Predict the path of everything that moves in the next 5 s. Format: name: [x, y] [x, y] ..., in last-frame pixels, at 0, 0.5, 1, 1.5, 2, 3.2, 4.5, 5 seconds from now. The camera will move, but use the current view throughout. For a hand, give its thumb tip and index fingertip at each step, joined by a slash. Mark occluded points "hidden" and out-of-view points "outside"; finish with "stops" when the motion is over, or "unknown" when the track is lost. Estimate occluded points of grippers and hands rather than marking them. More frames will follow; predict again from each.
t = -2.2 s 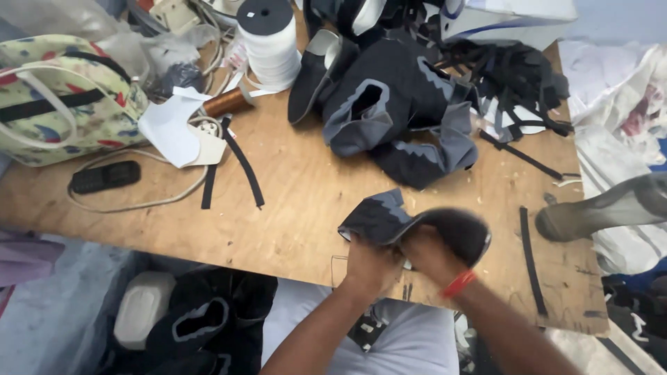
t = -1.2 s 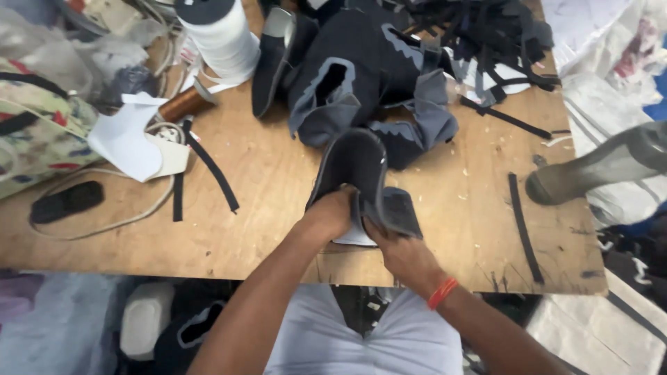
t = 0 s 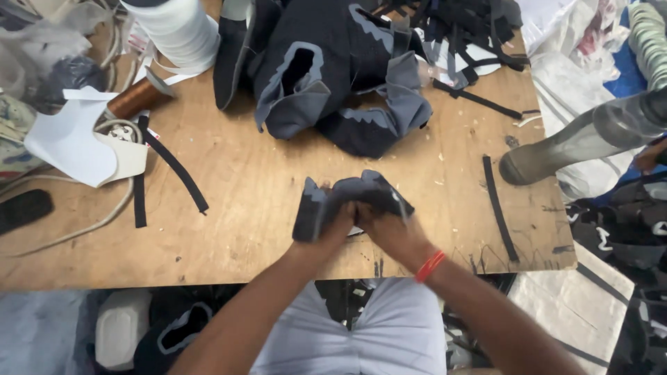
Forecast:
black and grey shoe upper: [349, 203] [363, 217] [363, 214] [294, 214] [310, 219] [326, 232] [334, 226] [386, 209]
left hand: [351, 204]/[355, 194] [368, 236]/[385, 212] [374, 277]/[376, 251] [312, 219]/[315, 198] [331, 214]/[335, 205] [339, 249]/[341, 214] [338, 233]/[342, 213] [351, 222]/[339, 197]
right hand: [367, 219]/[364, 199] [366, 219]/[359, 199] [358, 237]/[352, 216] [336, 222]/[332, 212] [352, 224]/[344, 207] [345, 274]/[355, 238] [359, 302]/[343, 294] [368, 215]/[364, 194]

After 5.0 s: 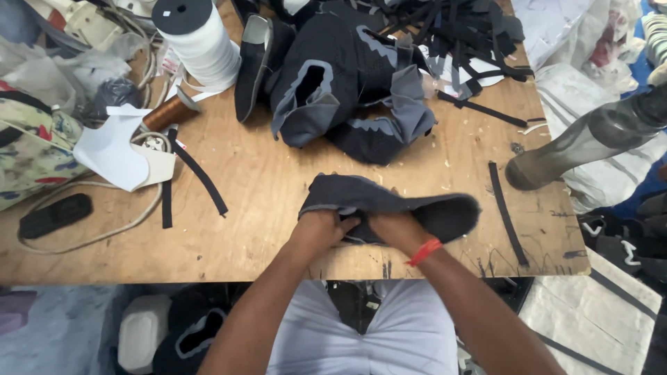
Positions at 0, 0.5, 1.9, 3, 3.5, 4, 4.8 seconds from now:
black and grey shoe upper: [386, 208] [390, 211] [375, 220] [287, 304] outside outside hidden
grey translucent water bottle: [589, 141] [589, 141] [589, 141] [589, 141] [494, 163] [395, 187] outside
left hand: [353, 221]/[342, 198] [342, 225]/[348, 210] [372, 267]/[357, 229] [292, 302]/[296, 270] [331, 336]/[324, 304] [372, 249]/[322, 193] outside
right hand: [370, 215]/[366, 195] [357, 208]/[360, 186] [385, 258]/[363, 243] [418, 318]/[406, 308] unknown

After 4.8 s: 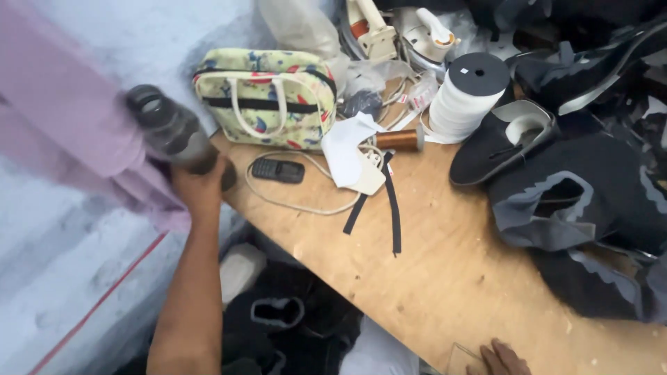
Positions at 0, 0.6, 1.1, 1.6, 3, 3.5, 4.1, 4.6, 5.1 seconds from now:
black and grey shoe upper: [599, 281] [599, 281] [599, 281] [599, 281] [596, 288] outside outside outside [550, 332]
grey translucent water bottle: [179, 135] [165, 98] [173, 103] [173, 103] hidden hidden hidden hidden hidden
left hand: [225, 158]/[195, 148] [208, 130]/[158, 129] [282, 183]/[279, 165] [266, 109]/[273, 92] [529, 261]/[526, 239] outside outside outside outside

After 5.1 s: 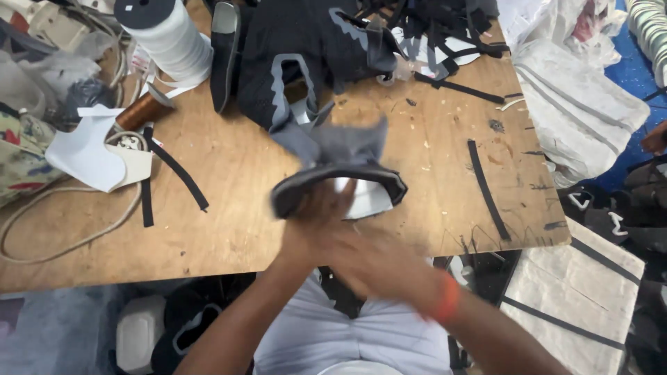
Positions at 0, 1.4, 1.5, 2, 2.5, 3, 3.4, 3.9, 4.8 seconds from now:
black and grey shoe upper: [339, 172] [367, 174] [366, 177] [368, 172] [362, 180] [351, 158] [375, 153] [358, 178] [347, 177]
left hand: [336, 215]/[346, 182] [358, 213]/[354, 187] [356, 213]/[353, 186] [351, 209]/[349, 190] [351, 214]/[348, 185] [354, 213]/[346, 190] [356, 209]/[349, 184] [361, 195]/[362, 181] [332, 182]/[334, 174]
right hand: [351, 257]/[336, 245] [371, 186]/[371, 184] [371, 186]/[369, 186] [374, 178]/[375, 178] [364, 192]/[365, 193] [326, 188]/[331, 187] [350, 170]/[353, 151] [358, 199]/[356, 199] [369, 216]/[356, 199]

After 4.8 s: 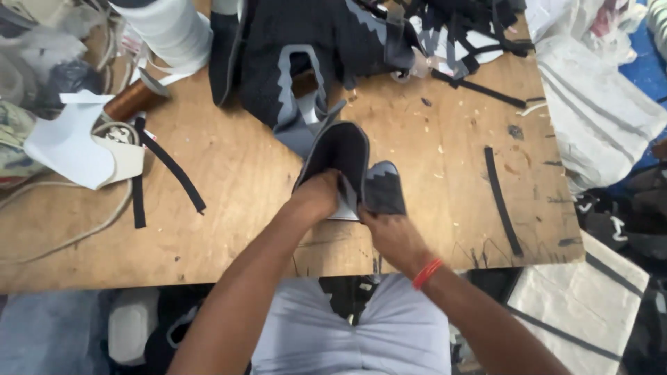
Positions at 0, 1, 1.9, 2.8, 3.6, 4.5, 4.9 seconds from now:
black and grey shoe upper: [349, 172] [352, 193] [364, 183] [305, 196] [311, 185] [320, 200] [294, 220]
left hand: [335, 183]/[338, 173] [348, 221]/[359, 204] [370, 225]/[374, 218] [310, 203]/[320, 177] [330, 177]/[332, 168] [332, 231]/[327, 200] [337, 247]/[344, 225]
right hand: [375, 223]/[361, 204] [365, 216]/[356, 182] [348, 208]/[349, 183] [347, 210]/[337, 196] [349, 205]/[344, 196] [329, 223]/[329, 208] [322, 211]/[308, 181]

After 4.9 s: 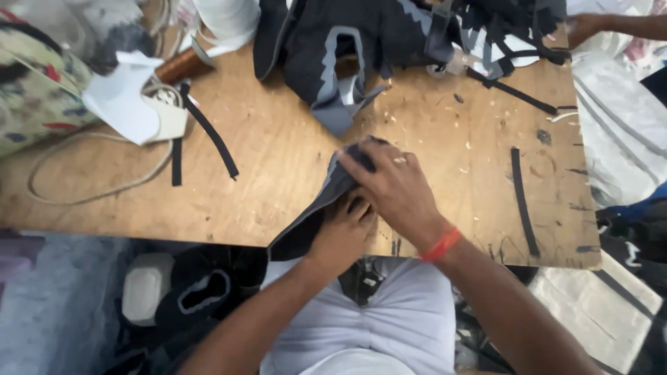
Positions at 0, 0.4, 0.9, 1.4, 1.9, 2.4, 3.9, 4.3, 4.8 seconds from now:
black and grey shoe upper: [328, 198] [371, 189] [395, 180] [397, 179] [398, 177] [393, 165] [387, 193] [275, 274] hidden
black and grey shoe upper: [331, 57] [331, 57] [331, 57] [331, 57] [331, 57] [331, 57] [331, 57] [331, 57] [324, 125]
left hand: [363, 230]/[371, 209] [377, 203]/[366, 178] [357, 190]/[354, 172] [362, 179]/[360, 177] [361, 186]/[358, 184] [360, 188]/[360, 180] [373, 266]/[374, 247] [270, 261]/[268, 235] [326, 209]/[305, 172]
right hand: [361, 189]/[351, 158] [372, 238]/[367, 235] [384, 181]/[375, 164] [371, 180]/[373, 163] [377, 173]/[377, 162] [379, 170]/[376, 157] [353, 224]/[349, 203] [353, 184]/[347, 175] [336, 88]/[347, 94]

